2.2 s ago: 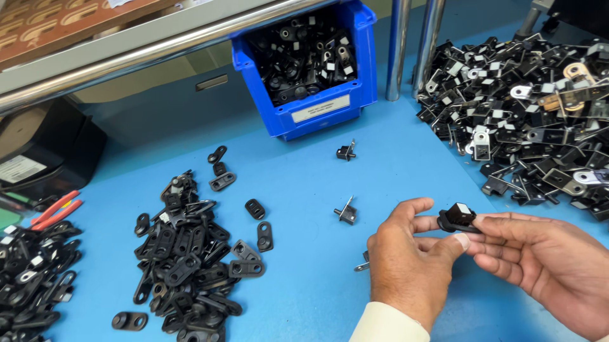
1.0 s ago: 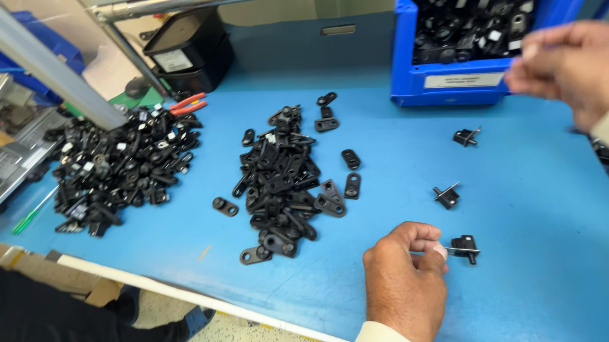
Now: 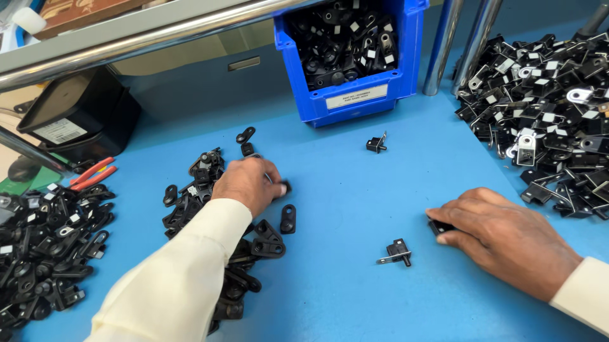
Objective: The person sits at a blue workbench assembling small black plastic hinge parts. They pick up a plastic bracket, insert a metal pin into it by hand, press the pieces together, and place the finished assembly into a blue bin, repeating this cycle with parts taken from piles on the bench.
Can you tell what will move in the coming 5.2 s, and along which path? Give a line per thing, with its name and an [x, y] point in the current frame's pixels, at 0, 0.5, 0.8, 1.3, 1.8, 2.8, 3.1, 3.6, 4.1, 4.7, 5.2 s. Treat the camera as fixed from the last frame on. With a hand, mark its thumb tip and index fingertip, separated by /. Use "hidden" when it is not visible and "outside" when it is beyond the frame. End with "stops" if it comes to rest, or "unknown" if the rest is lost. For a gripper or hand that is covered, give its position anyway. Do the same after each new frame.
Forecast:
black pin piece with metal tab: [441, 226] [439, 219] [460, 222] [451, 211] [453, 209] [452, 210] [454, 204] [452, 207] [452, 208] [449, 218] [454, 228]
black oval plastic bracket: [284, 187] [366, 223] [365, 227] [397, 209] [437, 211] hidden hidden [444, 210] [443, 209] [442, 219] [450, 232]
left hand: [279, 192]/[276, 184] [352, 209]/[344, 211] [351, 217]/[343, 215] [383, 199]/[377, 204] [430, 209]/[425, 218] [443, 219]/[433, 216] [452, 222]/[442, 212] [452, 225]/[436, 211] [458, 223]/[442, 199] [459, 233]/[444, 210] [464, 245]/[448, 220]
right hand: [443, 244]/[432, 215] [438, 234]/[436, 209] [451, 233]/[448, 211] [461, 226]/[461, 196] [455, 217]/[459, 203] [455, 222]/[453, 204] [458, 212]/[453, 201] [463, 208]/[459, 207] [468, 207]/[461, 219] [460, 220]/[464, 238] [468, 227]/[468, 245]

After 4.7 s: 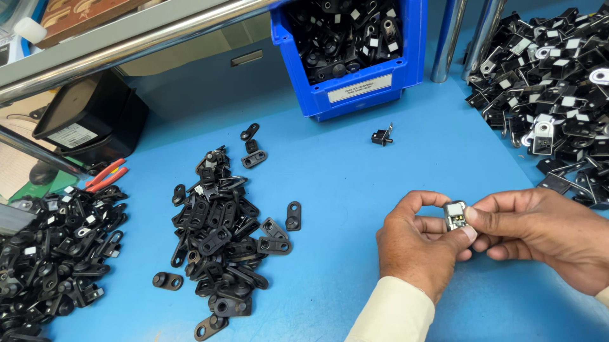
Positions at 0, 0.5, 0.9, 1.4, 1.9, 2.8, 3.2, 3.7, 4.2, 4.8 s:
black pin piece with metal tab: [456, 216] [461, 226] [457, 234] [455, 219] [458, 221] [458, 209] [475, 205] [461, 199] [460, 203] [424, 210]
black oval plastic bracket: [450, 215] [459, 228] [449, 235] [461, 219] [459, 223] [459, 207] [473, 205] [457, 200] [456, 204] [420, 208]
left hand: [467, 231]/[451, 207] [472, 244]/[456, 217] [458, 248]/[449, 227] [467, 234]/[451, 203] [461, 237]/[449, 209] [480, 219]/[432, 191] [473, 198]/[464, 197] [445, 185]/[443, 195] [448, 194]/[441, 200] [411, 213]/[404, 205]
right hand: [470, 215]/[475, 232] [479, 221]/[479, 240] [482, 226]/[478, 239] [496, 234]/[485, 236] [484, 231]/[482, 230] [489, 218]/[478, 219] [492, 213]/[479, 221] [490, 217]/[473, 218] [493, 207]/[476, 208] [442, 210]/[435, 204]

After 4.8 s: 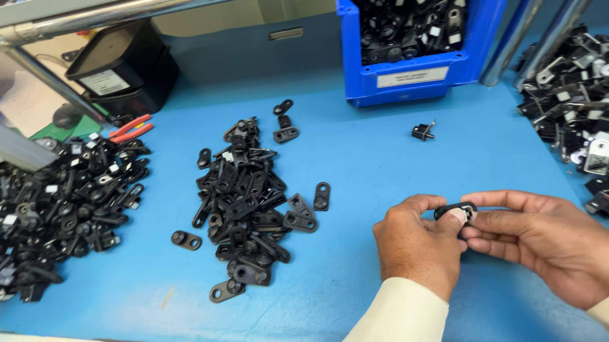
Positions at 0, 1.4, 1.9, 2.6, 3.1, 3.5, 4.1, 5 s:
black pin piece with metal tab: [459, 214] [388, 41] stops
black oval plastic bracket: [455, 211] [388, 43] stops
black pin piece with metal tab: hidden [468, 229] [502, 224] [511, 238] [502, 238] [474, 231] [477, 227] [475, 226]
black oval plastic bracket: [322, 196] [355, 179] [380, 199] [419, 228] [428, 232] [454, 243] [459, 240] hidden
left hand: [458, 211]/[447, 203] [343, 195]/[345, 183] [413, 253]/[423, 239] [414, 238]/[406, 214] [411, 231]/[409, 220] [434, 231]/[431, 224] [451, 239]/[437, 243] [454, 249]/[448, 234]
right hand: [479, 216]/[470, 209] [459, 247]/[458, 225] [495, 235]/[491, 215] [496, 252]/[501, 226] [497, 253]/[500, 229] [472, 249]/[470, 226] [472, 243]/[478, 219] [469, 241]/[465, 225]

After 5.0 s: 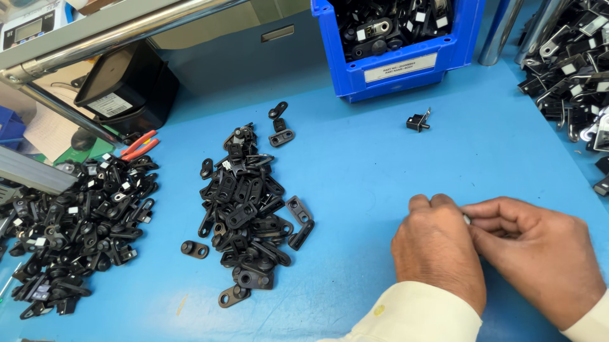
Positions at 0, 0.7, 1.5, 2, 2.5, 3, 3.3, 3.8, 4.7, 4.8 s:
black pin piece with metal tab: [466, 219] [455, 225] [453, 217] [456, 216] [471, 232] [475, 235] [475, 226] [475, 223] [514, 244] [512, 238]
black oval plastic bracket: hidden [453, 230] [450, 219] [449, 218] [470, 233] [474, 237] [476, 228] [473, 225] [509, 246] [507, 241]
left hand: [451, 241]/[444, 227] [443, 232]/[438, 214] [451, 234]/[436, 215] [458, 228]/[441, 205] [485, 246]/[465, 214] [485, 249]/[465, 219] [486, 243]/[467, 210] [487, 242]/[470, 202] [515, 266]/[508, 225] [515, 257]/[502, 216]
right hand: [470, 231]/[466, 214] [472, 219]/[466, 213] [457, 218]/[458, 212] [478, 214]/[472, 212] [487, 227]/[483, 241] [497, 228]/[492, 234] [506, 255]/[491, 226] [509, 237]/[492, 244] [526, 208]/[498, 232] [527, 204]/[496, 226]

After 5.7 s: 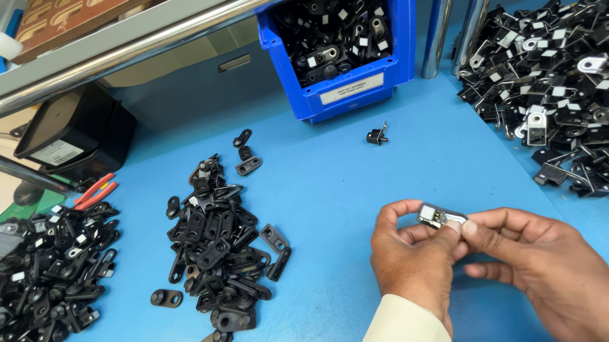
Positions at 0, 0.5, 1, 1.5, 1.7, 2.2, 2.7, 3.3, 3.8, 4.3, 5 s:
black pin piece with metal tab: [440, 218] [455, 230] [445, 226] [454, 226] [442, 220] [432, 227] [432, 231] [440, 228] [434, 221] [443, 230] [415, 229]
black oval plastic bracket: [443, 216] [453, 228] [440, 224] [451, 225] [437, 220] [426, 226] [426, 231] [437, 230] [430, 224] [440, 226] [419, 237]
left hand: [454, 219]/[423, 205] [453, 230]/[443, 218] [437, 218]/[424, 215] [441, 221]/[437, 226] [436, 216]/[420, 213] [430, 225]/[413, 225] [432, 232]/[414, 234] [435, 228]/[425, 238] [428, 221]/[422, 231] [430, 236]/[422, 228] [406, 255]/[393, 230]
right hand: [478, 228]/[467, 234] [478, 232]/[473, 241] [472, 233]/[469, 223] [467, 233]/[458, 239] [468, 228]/[455, 232] [457, 231]/[447, 237] [451, 223]/[452, 229] [460, 227]/[450, 242] [473, 220]/[459, 228] [470, 215]/[461, 226] [436, 219]/[434, 223]

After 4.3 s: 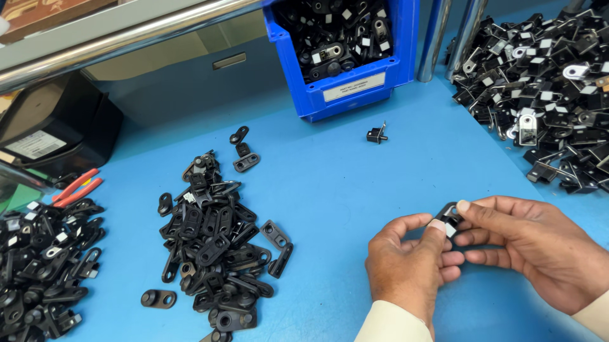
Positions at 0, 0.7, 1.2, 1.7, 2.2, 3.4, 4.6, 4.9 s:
black pin piece with metal tab: [448, 222] [421, 222] hidden hidden hidden hidden hidden hidden
black oval plastic bracket: [445, 219] [426, 230] hidden hidden hidden hidden hidden hidden
black pin piece with metal tab: [377, 134] [377, 134] [377, 134] [427, 150] [445, 199] [466, 186] [460, 210] [462, 206]
black oval plastic bracket: [280, 260] [280, 260] [280, 260] [288, 245] [380, 245] stops
black oval plastic bracket: [275, 236] [275, 236] [275, 236] [275, 236] [275, 236] [446, 213] [455, 211] [449, 209]
left hand: [440, 226]/[430, 220] [417, 245]/[404, 221] [362, 260]/[359, 245] [286, 260]/[276, 240] [346, 253]/[341, 236] [430, 201]/[420, 209] [458, 221]/[447, 215] [461, 221]/[451, 207]
right hand: [473, 209]/[463, 220] [438, 214]/[436, 218] [392, 112]/[382, 100] [426, 164]/[430, 143] [452, 213]/[448, 191] [476, 201]/[472, 181] [464, 216]/[461, 203] [470, 209]/[463, 207]

